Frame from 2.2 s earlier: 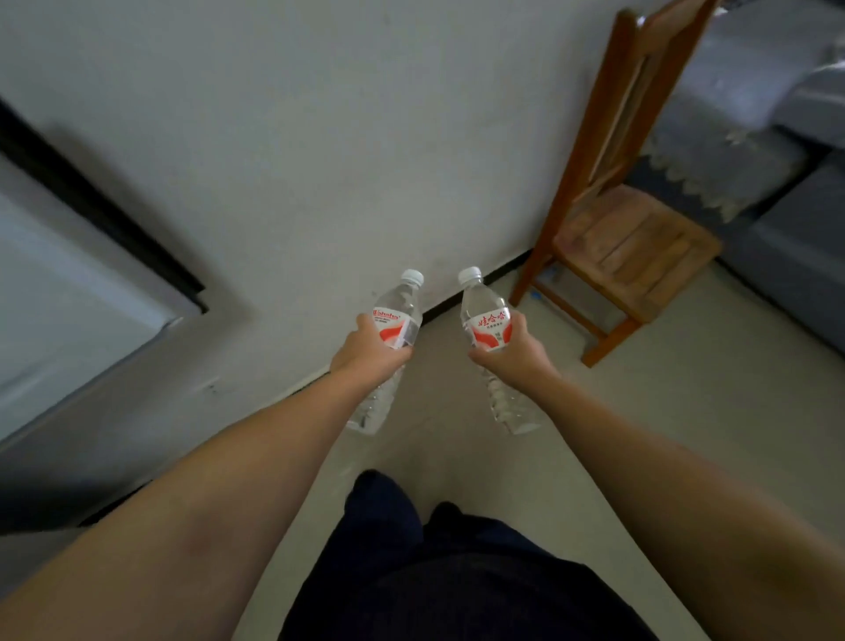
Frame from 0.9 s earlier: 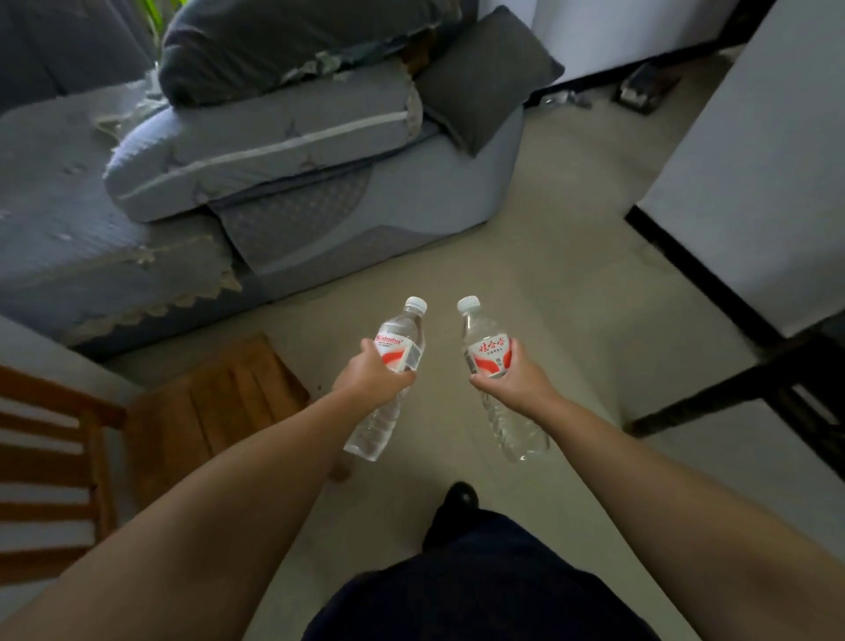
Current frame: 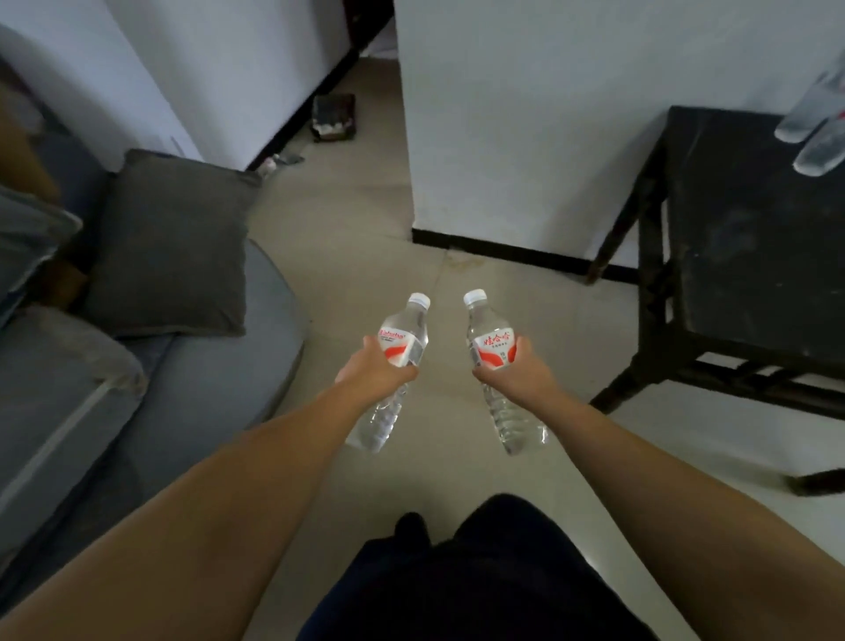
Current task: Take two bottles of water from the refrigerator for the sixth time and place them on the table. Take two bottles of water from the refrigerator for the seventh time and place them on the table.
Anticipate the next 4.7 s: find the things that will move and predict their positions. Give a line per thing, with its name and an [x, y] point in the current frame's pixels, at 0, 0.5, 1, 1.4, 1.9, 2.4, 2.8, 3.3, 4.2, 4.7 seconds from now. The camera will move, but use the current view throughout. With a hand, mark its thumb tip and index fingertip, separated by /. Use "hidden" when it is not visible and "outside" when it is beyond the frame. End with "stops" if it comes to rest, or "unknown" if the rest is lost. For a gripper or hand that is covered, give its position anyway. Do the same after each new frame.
clear water bottle with red label: [392, 370] [496, 274] [624, 227] [750, 223] [842, 225] [833, 224] [837, 218] [837, 218] [837, 218] hidden
clear water bottle with red label: [500, 370] [593, 273] [734, 225] outside outside outside outside outside hidden hidden
left hand: [416, 367]/[378, 344] [529, 256]/[506, 238] [676, 198]/[652, 186] [790, 186]/[785, 168] outside [840, 183]/outside [814, 185]/[825, 161] [685, 205]/[677, 207] [486, 156]/[486, 157] [400, 183]/[402, 188]
right hand: [474, 369]/[500, 343] [569, 265]/[603, 256] [714, 212]/[756, 223] [828, 209]/outside outside outside [819, 239]/outside [723, 254]/[719, 266] [542, 173]/[544, 183] [457, 170]/[461, 179]

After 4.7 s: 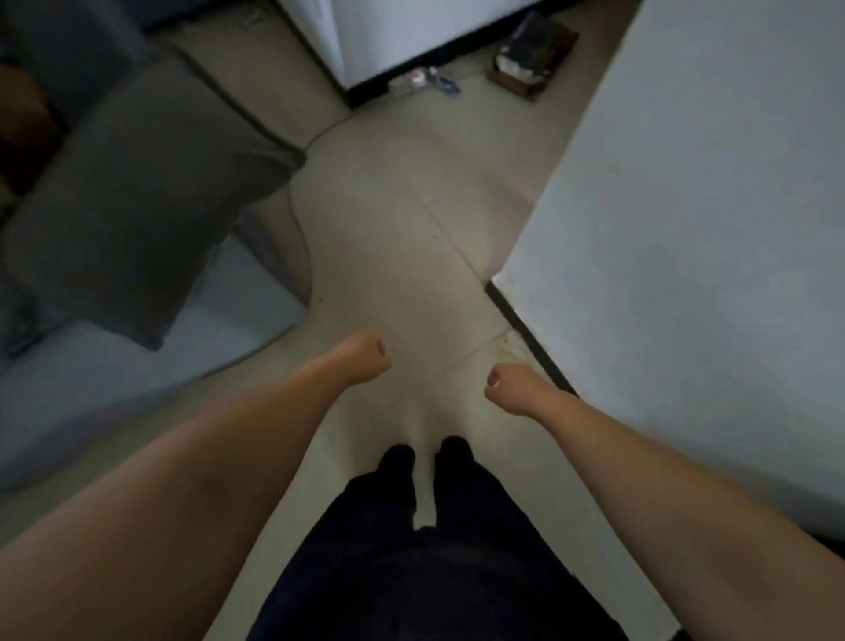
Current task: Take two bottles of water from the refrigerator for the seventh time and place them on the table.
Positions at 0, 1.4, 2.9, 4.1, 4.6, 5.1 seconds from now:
left hand: [384, 361]/[383, 368] outside outside unknown
right hand: [488, 386]/[494, 386] outside outside unknown

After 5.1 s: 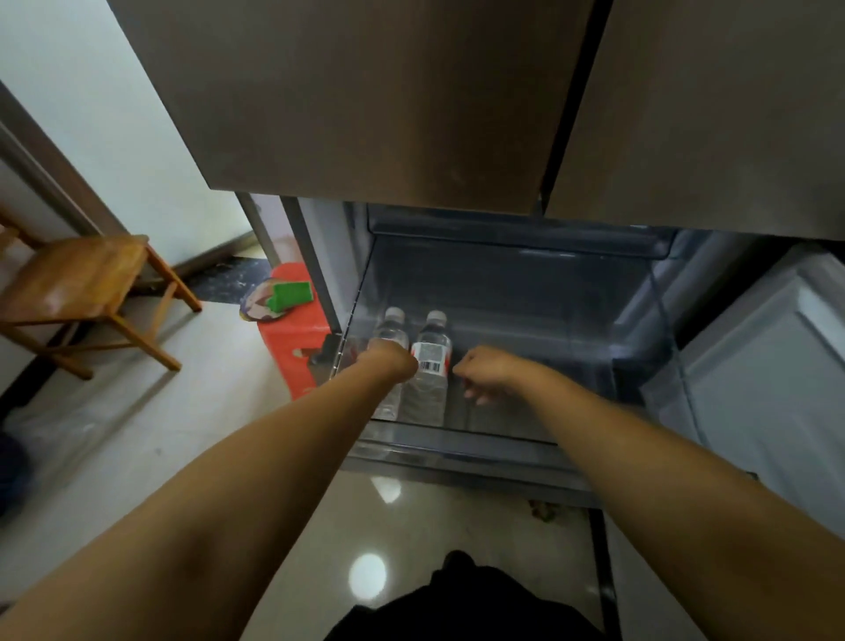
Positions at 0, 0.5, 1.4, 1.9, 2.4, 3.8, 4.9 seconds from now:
clear water bottle with red label: [388, 359] [404, 366] [472, 339] [489, 343] [604, 560] hidden hidden
clear water bottle with red label: [428, 369] [447, 376] [531, 339] [566, 367] outside hidden hidden
left hand: [416, 358]/[400, 352] [415, 382]/[405, 362] [487, 315]/[495, 336] [515, 304]/[529, 336] [659, 603]/[669, 595] unknown
right hand: [450, 368]/[456, 381] [424, 374]/[446, 380] [522, 295]/[497, 321] [558, 322]/[530, 324] [665, 604]/[686, 581] unknown

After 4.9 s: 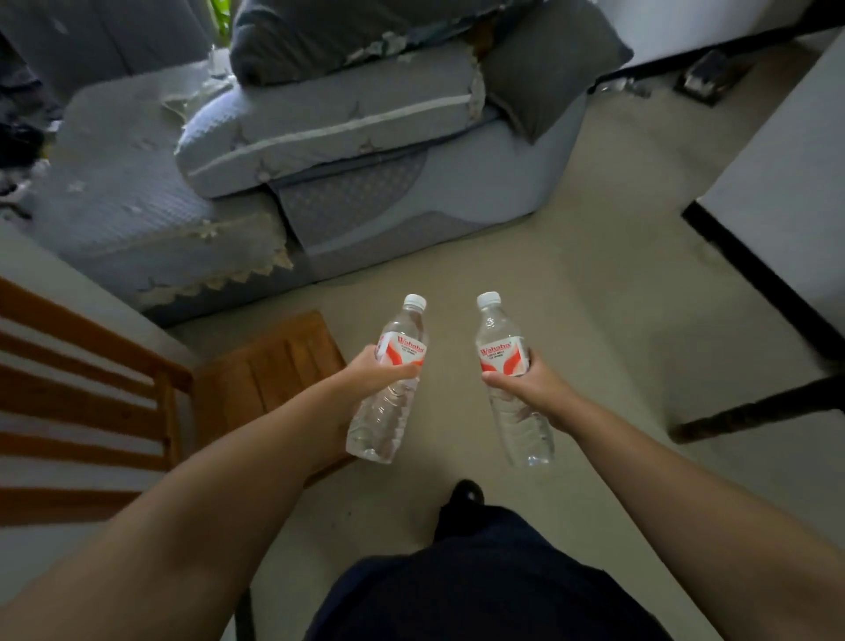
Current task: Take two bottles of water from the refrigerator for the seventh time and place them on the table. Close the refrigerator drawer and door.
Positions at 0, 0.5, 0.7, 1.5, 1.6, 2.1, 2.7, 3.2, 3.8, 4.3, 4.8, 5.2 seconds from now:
clear water bottle with red label: [391, 379] [519, 264] [562, 212] [731, 140] [772, 126] outside outside outside outside stops
clear water bottle with red label: [512, 379] [619, 303] [651, 260] [803, 187] outside outside outside outside outside outside stops
left hand: [424, 366]/[406, 363] [546, 263]/[539, 262] [587, 215]/[582, 215] [760, 143]/[748, 147] [804, 127]/[791, 131] outside outside outside outside outside outside outside
right hand: [482, 375]/[499, 358] [596, 282]/[614, 289] [632, 235]/[647, 248] [799, 158]/[810, 166] [839, 148]/outside outside outside outside outside outside outside outside

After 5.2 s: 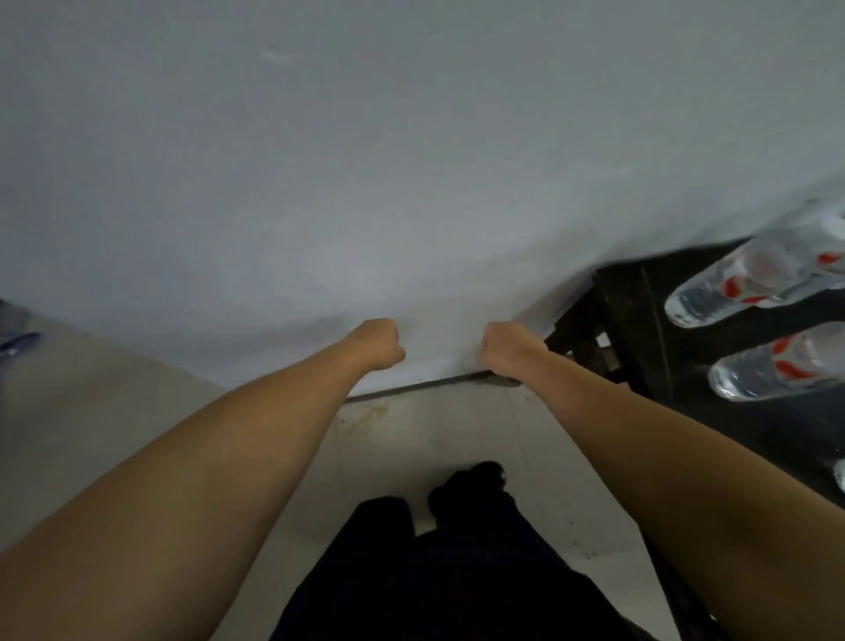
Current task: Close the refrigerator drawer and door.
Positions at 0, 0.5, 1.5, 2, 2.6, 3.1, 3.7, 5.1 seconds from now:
left hand: [396, 352]/[391, 355] [244, 482]/[239, 481] outside outside unknown
right hand: [483, 351]/[488, 356] [350, 424]/[359, 417] outside outside unknown

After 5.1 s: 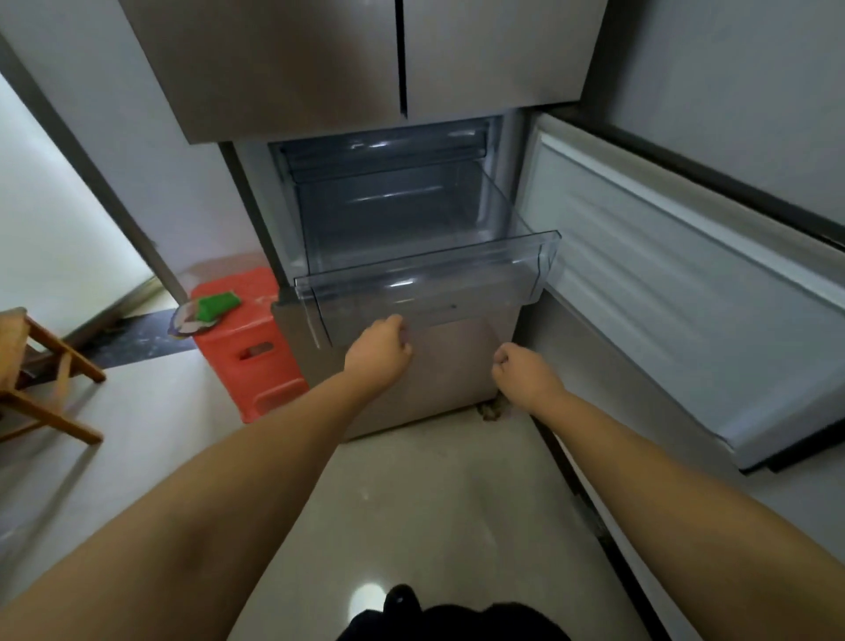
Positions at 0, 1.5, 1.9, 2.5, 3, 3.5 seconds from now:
clear plastic refrigerator drawer: [416, 251] [396, 213] [381, 213] stops
refrigerator door with white lining: [687, 284] [687, 284] [687, 284] [684, 305] [601, 338] [443, 293]
left hand: [404, 342]/[402, 327] [347, 208]/[354, 195] [397, 203]/[402, 194] [697, 164]/[697, 163] [613, 202]/[609, 184] [414, 279]/[424, 247]
right hand: [498, 363]/[497, 364] [446, 185]/[432, 186] [465, 179]/[455, 179] [763, 178]/[756, 200] [642, 211]/[630, 245] [475, 225]/[477, 202]

